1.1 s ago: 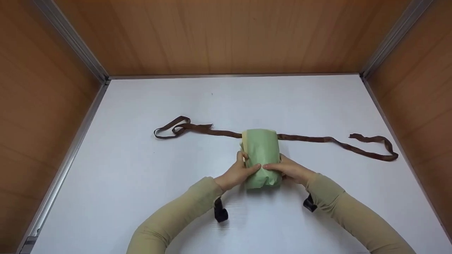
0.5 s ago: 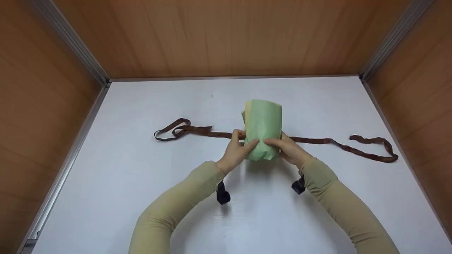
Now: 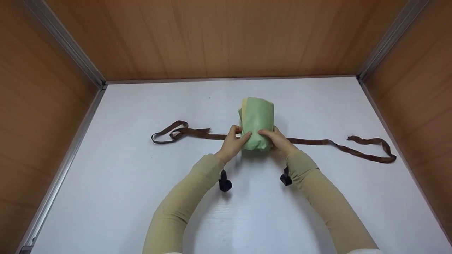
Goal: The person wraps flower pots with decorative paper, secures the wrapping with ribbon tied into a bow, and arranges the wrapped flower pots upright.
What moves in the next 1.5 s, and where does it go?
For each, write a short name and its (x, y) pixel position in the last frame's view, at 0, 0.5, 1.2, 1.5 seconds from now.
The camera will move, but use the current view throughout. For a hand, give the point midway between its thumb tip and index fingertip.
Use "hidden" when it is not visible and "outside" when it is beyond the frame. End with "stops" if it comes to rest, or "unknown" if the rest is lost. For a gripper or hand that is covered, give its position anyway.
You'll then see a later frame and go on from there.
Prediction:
long brown ribbon: (292, 141) (292, 141) (275, 136) (274, 136)
right hand: (259, 127) (258, 127) (270, 137) (270, 135)

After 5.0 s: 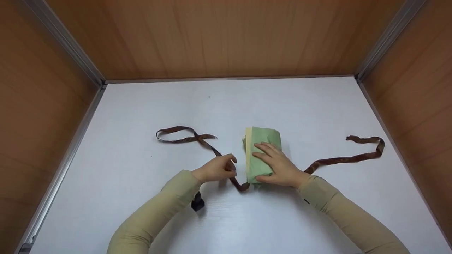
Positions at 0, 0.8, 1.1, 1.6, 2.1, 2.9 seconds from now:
long brown ribbon: (244, 187) (245, 186) (245, 186) (245, 187) (240, 172) (242, 159)
left hand: (233, 168) (205, 149) (204, 157) (199, 159) (200, 129) (258, 111)

